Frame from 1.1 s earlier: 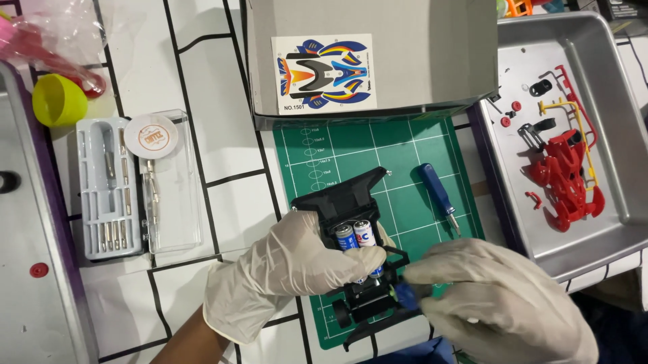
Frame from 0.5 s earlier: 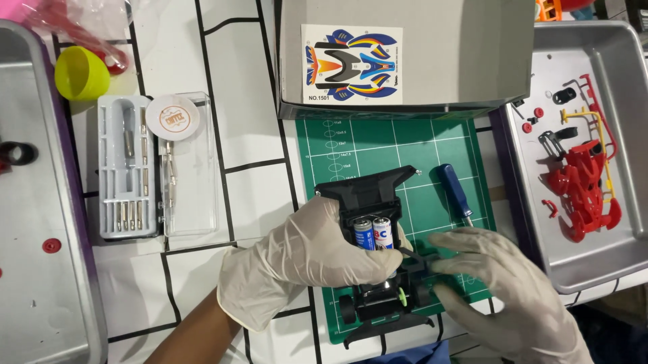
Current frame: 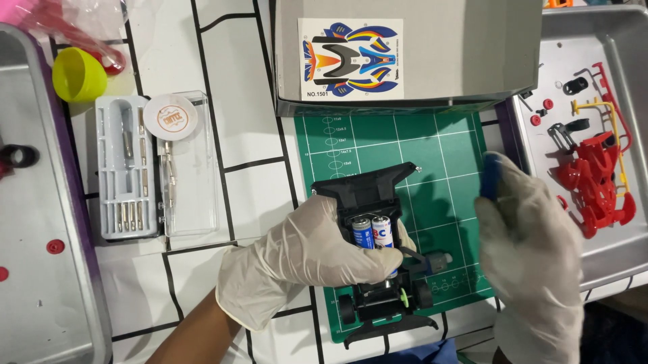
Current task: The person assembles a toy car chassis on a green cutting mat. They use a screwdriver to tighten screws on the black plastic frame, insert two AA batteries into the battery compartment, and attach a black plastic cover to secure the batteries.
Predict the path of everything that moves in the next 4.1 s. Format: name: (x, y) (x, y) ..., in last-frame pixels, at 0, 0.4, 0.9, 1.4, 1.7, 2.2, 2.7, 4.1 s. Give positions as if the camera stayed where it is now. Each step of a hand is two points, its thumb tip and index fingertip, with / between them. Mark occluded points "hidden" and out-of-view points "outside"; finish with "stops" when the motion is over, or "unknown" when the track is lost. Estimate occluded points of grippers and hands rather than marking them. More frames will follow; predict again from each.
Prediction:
blue-handled screwdriver: (491, 187) (448, 331) (444, 333) (441, 335) (446, 332) (476, 222) (468, 212) (468, 212)
small silver and blue motor: (436, 263) (436, 263) (436, 263) (436, 263) (436, 263) (436, 263) (436, 263) (373, 294)
left hand: (371, 214)/(376, 204) (382, 230)/(380, 224) (377, 228)/(373, 210) (375, 216)/(370, 213) (376, 215)/(372, 214) (370, 220)/(373, 216) (375, 219)/(376, 209) (369, 196)/(373, 214)
right hand: (480, 206)/(494, 163) (447, 347)/(428, 314) (421, 326)/(414, 314) (411, 329)/(408, 316) (432, 340)/(420, 312) (462, 235)/(471, 192) (447, 282)/(432, 246) (373, 299)/(377, 290)

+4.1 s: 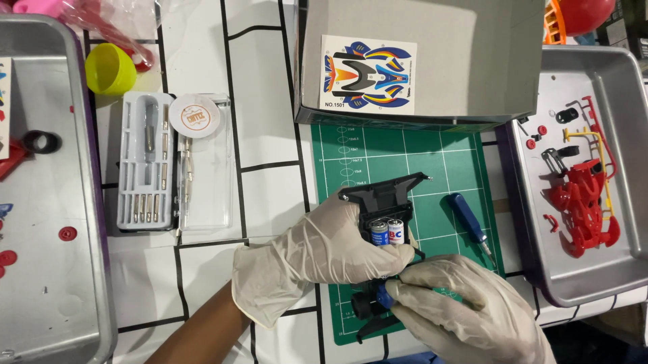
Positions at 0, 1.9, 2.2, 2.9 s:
black toy car chassis with batteries: (388, 257) (389, 244) (391, 238) (390, 233)
small silver and blue motor: (388, 293) (403, 279) (405, 269) (407, 258)
left hand: (382, 203)/(384, 221) (389, 225)/(401, 196) (410, 225)/(414, 177) (400, 213)/(375, 216)
right hand: (389, 297)/(394, 288) (404, 297)/(394, 276) (400, 277)/(381, 269) (413, 261)/(399, 261)

